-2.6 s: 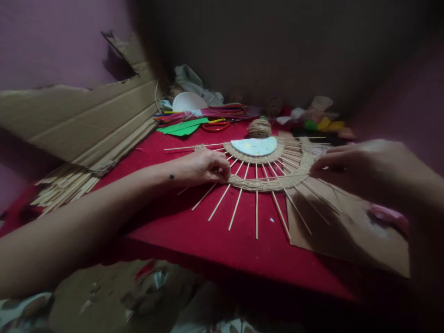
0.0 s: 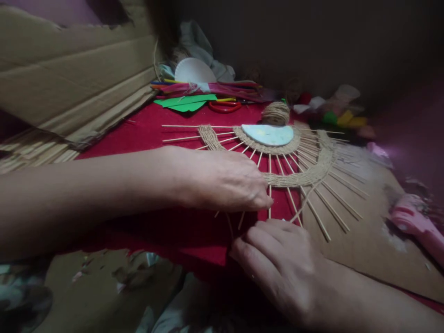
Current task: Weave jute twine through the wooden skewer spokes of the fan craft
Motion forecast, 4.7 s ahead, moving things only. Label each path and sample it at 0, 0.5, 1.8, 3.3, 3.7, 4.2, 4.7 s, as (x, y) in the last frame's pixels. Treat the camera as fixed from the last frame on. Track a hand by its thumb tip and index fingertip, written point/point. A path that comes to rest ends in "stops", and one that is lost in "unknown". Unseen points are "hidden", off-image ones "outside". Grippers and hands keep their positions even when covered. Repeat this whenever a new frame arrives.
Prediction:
jute twine strand: (232, 236) (272, 197) (275, 182) (267, 184) (275, 184) (285, 245) (299, 243)
right hand: (249, 260)/(242, 265) (281, 200)/(289, 214) (278, 182)/(278, 190) (268, 186)/(267, 193) (277, 188)/(275, 194) (300, 255)/(290, 263) (315, 259)/(302, 266)

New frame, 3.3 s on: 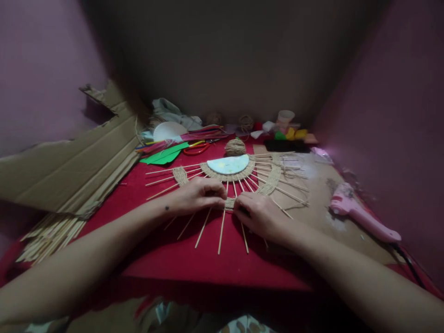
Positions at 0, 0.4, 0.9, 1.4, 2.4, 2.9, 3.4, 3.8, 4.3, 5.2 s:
jute twine strand: (235, 206) (240, 205) (250, 252) (261, 248) (278, 201) (287, 212) (289, 235) (296, 207) (273, 188) (325, 173)
left hand: (226, 203)/(224, 203) (230, 208)/(227, 205) (231, 208)/(230, 206) (236, 211)/(243, 212) (245, 206)/(243, 202) (249, 202)/(252, 207) (249, 201)/(251, 207) (243, 203)/(247, 209) (229, 203)/(229, 204) (237, 204)/(228, 201)
right hand: (236, 208)/(237, 213) (242, 207)/(242, 212) (259, 257)/(257, 265) (270, 257)/(267, 266) (282, 194)/(281, 197) (292, 212)/(289, 215) (297, 237)/(294, 244) (303, 203)/(300, 209) (278, 183)/(277, 189) (322, 162)/(318, 165)

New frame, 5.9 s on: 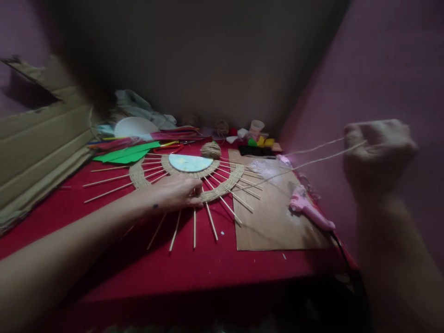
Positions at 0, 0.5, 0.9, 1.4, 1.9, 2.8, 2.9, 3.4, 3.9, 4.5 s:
jute twine strand: (333, 150) (267, 157) (221, 193) (221, 194) (226, 206) (251, 217) (253, 202) (241, 186) (239, 192) (253, 204)
left hand: (203, 201)/(195, 199) (203, 204)/(195, 199) (203, 204)/(196, 200) (207, 203)/(197, 200) (206, 206)/(197, 200) (207, 206)/(196, 199) (207, 205)/(196, 199) (196, 208)/(190, 202) (221, 197)/(215, 189) (225, 197)/(220, 187)
right hand: (347, 130)/(344, 131) (277, 159)/(266, 157) (221, 195)/(222, 201) (220, 195)/(223, 201) (232, 206)/(228, 212) (256, 214)/(255, 221) (256, 199)/(255, 205) (243, 184)/(243, 188) (244, 190)/(242, 194) (261, 204)/(259, 209)

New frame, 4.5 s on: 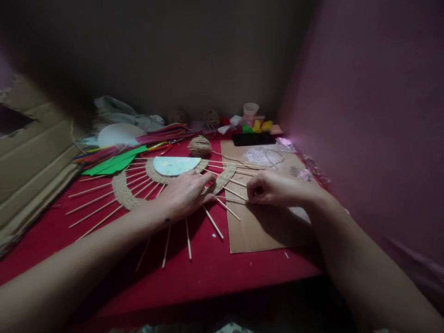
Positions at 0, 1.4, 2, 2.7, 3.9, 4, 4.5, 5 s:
jute twine strand: (247, 200) (239, 172) (254, 183) (262, 186) (249, 170) (250, 170) (263, 174) (243, 178)
left hand: (217, 195)/(212, 185) (222, 195)/(221, 190) (226, 197)/(231, 193) (224, 194)/(230, 185) (224, 202)/(233, 198) (226, 199)/(236, 193) (228, 193)/(236, 184) (225, 197)/(230, 195)
right hand: (256, 199)/(254, 204) (244, 169)/(242, 172) (260, 181)/(258, 185) (267, 185)/(264, 189) (251, 171)/(250, 172) (252, 170)/(251, 172) (264, 177)/(268, 183) (246, 181)/(241, 184)

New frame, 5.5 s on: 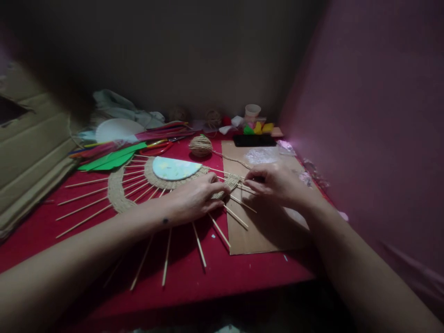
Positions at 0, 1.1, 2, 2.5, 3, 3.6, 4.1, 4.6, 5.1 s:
jute twine strand: (245, 180) (243, 199) (250, 202) (218, 172) (259, 132) (239, 170) (236, 173) (237, 174) (220, 196)
left hand: (224, 203)/(230, 196) (224, 199)/(232, 191) (227, 190)/(232, 183) (224, 190)/(224, 196) (218, 189)/(220, 194) (217, 185)/(213, 196) (217, 194)/(217, 200) (215, 207)/(215, 212) (217, 218)/(213, 225)
right hand: (247, 182)/(244, 186) (248, 204)/(246, 215) (258, 207)/(257, 213) (223, 176)/(228, 180) (254, 126)/(258, 127) (244, 175)/(243, 183) (237, 175)/(240, 180) (240, 175)/(239, 178) (224, 205)/(220, 210)

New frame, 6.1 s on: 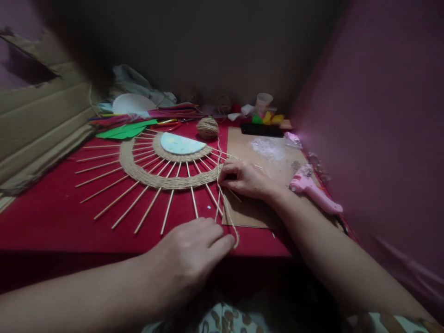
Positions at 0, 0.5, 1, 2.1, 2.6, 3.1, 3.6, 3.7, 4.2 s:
jute twine strand: (229, 222) (231, 219) (198, 204) (159, 173) (154, 209) (154, 223) (151, 227) (143, 224) (133, 173)
left hand: (221, 248)/(234, 248) (231, 255)/(242, 264) (191, 212)/(189, 225) (159, 168)/(152, 180) (154, 209)/(153, 221) (149, 234)/(155, 244) (143, 234)/(148, 240) (137, 230)/(140, 234) (133, 170)/(130, 173)
right hand: (225, 182)/(222, 187) (225, 182)/(224, 186) (223, 183)/(223, 187) (194, 190)/(191, 196) (186, 199)/(189, 199) (188, 201)/(190, 200) (193, 200)/(189, 203) (193, 200)/(189, 203) (194, 200)/(185, 191)

